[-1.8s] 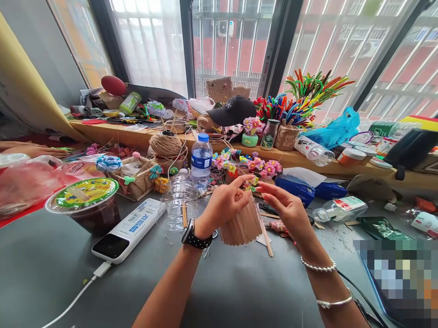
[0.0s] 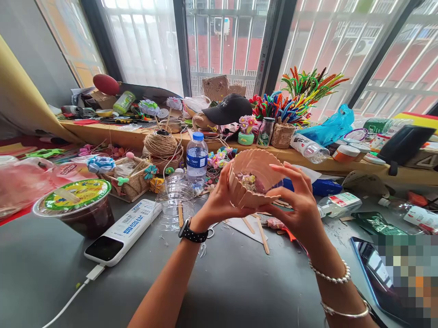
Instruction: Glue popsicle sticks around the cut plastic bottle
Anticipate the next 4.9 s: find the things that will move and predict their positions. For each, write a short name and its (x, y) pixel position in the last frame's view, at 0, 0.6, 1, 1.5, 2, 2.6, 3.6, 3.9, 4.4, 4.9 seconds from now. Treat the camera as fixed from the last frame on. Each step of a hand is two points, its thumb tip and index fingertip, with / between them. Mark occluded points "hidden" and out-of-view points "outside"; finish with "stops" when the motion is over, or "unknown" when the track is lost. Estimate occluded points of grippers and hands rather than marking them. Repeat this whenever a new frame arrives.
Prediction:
cut plastic bottle covered with popsicle sticks: (255, 179) (251, 179) (255, 178) (252, 181) (255, 180) (246, 186) (245, 191) (246, 192) (250, 205) (252, 204)
wooden popsicle stick: (263, 235) (263, 235) (263, 235) (263, 235) (263, 235) (263, 235) (263, 235) (257, 236) (258, 247) (258, 247)
left hand: (255, 212)/(234, 160) (251, 204)/(224, 166) (246, 195)/(222, 157) (238, 190)/(218, 161) (237, 185)/(231, 163) (228, 182)/(219, 157) (233, 187)/(223, 162) (231, 186)/(223, 163) (228, 185)/(241, 175) (230, 186)/(242, 175)
right hand: (263, 205)/(266, 198) (275, 181)/(259, 173) (273, 183)/(267, 168) (276, 185)/(267, 171) (277, 184)/(271, 173) (267, 242)/(275, 245) (266, 247)/(270, 245) (268, 251)/(271, 254) (261, 200)/(252, 188) (263, 198)/(258, 195)

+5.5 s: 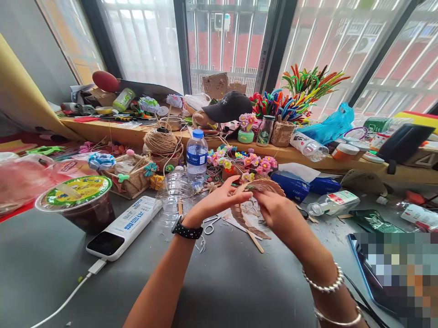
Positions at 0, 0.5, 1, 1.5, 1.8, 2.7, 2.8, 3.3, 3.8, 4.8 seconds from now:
cut plastic bottle covered with popsicle sticks: (256, 209) (257, 212) (255, 215) (232, 189) (236, 189) (247, 234) (246, 234) (243, 235) (244, 233) (240, 225)
wooden popsicle stick: (256, 241) (256, 241) (256, 241) (256, 241) (256, 241) (281, 204) (280, 202) (261, 194) (274, 196) (266, 210)
left hand: (248, 195)/(240, 176) (250, 203)/(243, 176) (251, 206)/(242, 177) (226, 178)/(213, 168) (223, 174)/(223, 172) (235, 211)/(241, 212) (237, 210)/(240, 207) (237, 246)/(243, 216) (229, 243)/(232, 248) (249, 203)/(245, 210)
right hand: (260, 203)/(247, 195) (257, 210)/(240, 195) (259, 211)/(244, 198) (285, 207)/(277, 195) (260, 238)/(260, 237) (281, 210)/(284, 211) (279, 206)/(284, 208) (269, 198)/(267, 196) (273, 202)/(267, 188) (268, 198)/(266, 186)

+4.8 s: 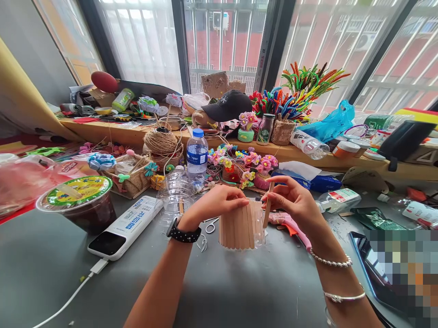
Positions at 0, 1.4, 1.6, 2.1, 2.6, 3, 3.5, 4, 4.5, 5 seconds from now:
cut plastic bottle covered with popsicle sticks: (242, 223) (241, 224) (239, 227) (240, 253) (237, 246) (237, 246) (240, 247) (237, 245) (238, 227) (240, 223)
wooden popsicle stick: (268, 207) (252, 225) (259, 215) (269, 190) (238, 209) hidden hidden hidden hidden hidden
wooden popsicle stick: hidden hidden hidden hidden hidden hidden hidden (253, 181) (256, 226) (251, 226)
left hand: (250, 201)/(246, 208) (249, 199)/(244, 208) (245, 214)/(234, 216) (234, 277)/(245, 256) (241, 310)/(255, 275) (241, 302)/(257, 271) (239, 295)/(243, 268) (239, 253)/(245, 260) (250, 206)/(245, 208) (249, 195)/(247, 202)
right hand: (269, 196)/(267, 184) (248, 206)/(250, 203) (264, 194)/(265, 193) (276, 186)/(276, 188) (234, 196)/(236, 193) unknown

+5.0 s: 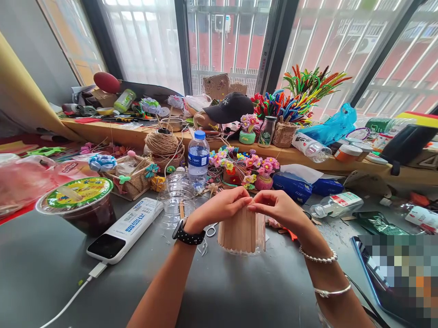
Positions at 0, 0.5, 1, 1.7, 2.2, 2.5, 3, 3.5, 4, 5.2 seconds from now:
cut plastic bottle covered with popsicle sticks: (242, 228) (243, 224) (241, 226) (239, 231) (242, 248) (240, 251) stops
wooden popsicle stick: (253, 231) (261, 225) (259, 227) (257, 226) (272, 201) (260, 197) (259, 201) (247, 197) (244, 198) (265, 188)
pink hot glue gun: (278, 224) (278, 224) (278, 224) (278, 224) (278, 224) (278, 224) (278, 224) (278, 224) (296, 227) (333, 159)
left hand: (251, 199)/(249, 205) (261, 231)/(254, 200) (262, 227)/(252, 203) (254, 237)/(244, 207) (234, 270)/(237, 270) (251, 229)/(247, 219) (251, 202)/(250, 204) (236, 194)/(238, 198) (237, 192)/(237, 196) (255, 195)/(246, 193)
right hand: (248, 208)/(251, 210) (250, 202)/(252, 207) (247, 202)/(252, 209) (255, 199)/(260, 207) (286, 189)/(284, 193) (280, 196)/(276, 195) (274, 196)/(271, 196) (294, 215)/(298, 219) (290, 226)/(293, 223) (303, 181)/(316, 177)

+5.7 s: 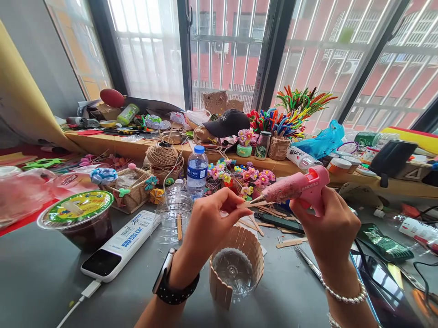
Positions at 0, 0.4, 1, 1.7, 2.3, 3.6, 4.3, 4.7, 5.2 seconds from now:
pink hot glue gun: (300, 186) (299, 187) (302, 186) (307, 186) (310, 185) (318, 183) (318, 183) (319, 183) (325, 184)
right hand: (296, 196)/(306, 197) (296, 197)/(306, 198) (299, 196)/(310, 202) (305, 194)/(314, 203) (305, 194)/(316, 204) (313, 194)/(330, 212) (314, 194)/(325, 206) (317, 194)/(330, 209) (316, 194)/(335, 210)

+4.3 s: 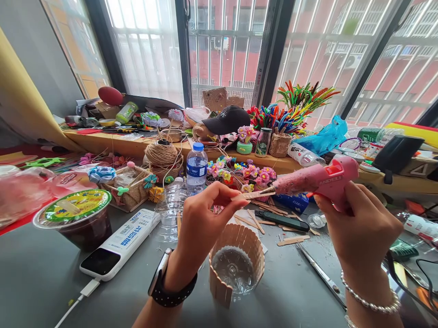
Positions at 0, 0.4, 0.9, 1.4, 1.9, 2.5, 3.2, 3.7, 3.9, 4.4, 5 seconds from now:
pink hot glue gun: (322, 179) (323, 179) (329, 180) (327, 179) (327, 179) (327, 179) (328, 179) (329, 178) (329, 178) (334, 179) (336, 178)
right hand: (317, 191)/(328, 203) (320, 191)/(334, 207) (319, 191)/(339, 207) (320, 191)/(343, 211) (319, 191)/(339, 208) (320, 191)/(342, 210) (326, 192)/(337, 204) (327, 190)/(340, 208) (327, 191)/(348, 213) (330, 191)/(356, 214) (331, 191)/(362, 216)

